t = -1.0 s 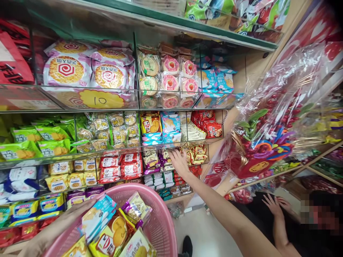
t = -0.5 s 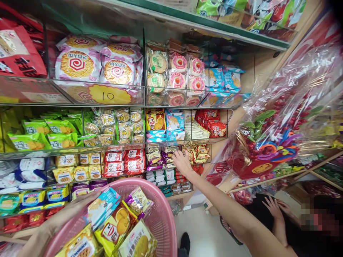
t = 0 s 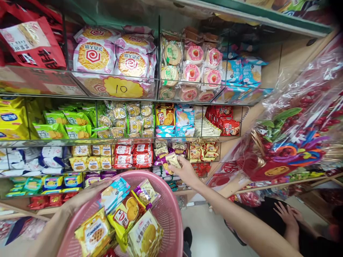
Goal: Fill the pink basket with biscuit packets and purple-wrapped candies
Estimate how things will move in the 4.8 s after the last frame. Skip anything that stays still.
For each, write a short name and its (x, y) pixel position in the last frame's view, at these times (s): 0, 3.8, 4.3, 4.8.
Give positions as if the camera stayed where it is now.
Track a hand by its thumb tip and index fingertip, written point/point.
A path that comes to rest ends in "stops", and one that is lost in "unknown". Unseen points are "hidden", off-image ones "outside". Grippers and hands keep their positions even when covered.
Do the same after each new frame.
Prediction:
pink plastic basket: (124, 221) hidden (122, 226) (120, 229)
purple-wrapped candy packets: (171, 161) hidden (142, 195) (142, 193)
purple-wrapped candy packets: (161, 149) (161, 149) (160, 153) (158, 162)
right hand: (170, 166)/(172, 164) (163, 154)/(156, 150) (163, 155)/(159, 154) (157, 165)/(159, 161)

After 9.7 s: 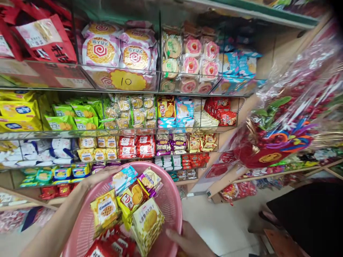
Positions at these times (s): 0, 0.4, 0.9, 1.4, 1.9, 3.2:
pink plastic basket: (126, 213) (116, 224) (119, 227) (123, 225) (120, 218) (127, 229)
purple-wrapped candy packets: (147, 182) (139, 179) (141, 178) (143, 178) (145, 177) (148, 181)
stack of pale yellow biscuit packets: (146, 222) (140, 221) (139, 219) (142, 219) (140, 222) (135, 235)
right hand: (168, 232)/(163, 225) (172, 191)/(170, 182) (136, 209)/(133, 211) (138, 216)/(133, 215) (137, 224)/(130, 219) (131, 238)/(129, 225)

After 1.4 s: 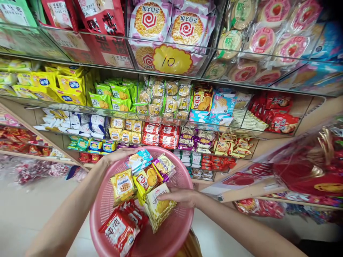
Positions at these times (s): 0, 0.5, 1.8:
pink plastic basket: (141, 203) (140, 196) (145, 207)
stack of pale yellow biscuit packets: (160, 204) (159, 206) (152, 216)
right hand: (158, 201)/(151, 197) (157, 209)/(149, 201) (150, 218)/(147, 204)

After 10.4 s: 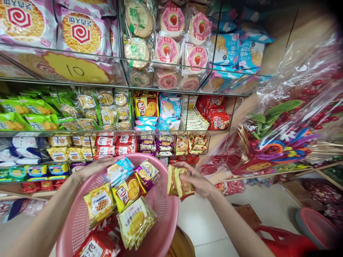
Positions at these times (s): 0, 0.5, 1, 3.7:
bunch of gold and red snack packets: (180, 182) (162, 201) (155, 202) (157, 200)
gold and red snack packet: (183, 145) (183, 145) (183, 145) (188, 153)
right hand: (181, 176)/(176, 166) (155, 210)/(154, 189) (151, 209)/(152, 190) (191, 154)/(196, 157)

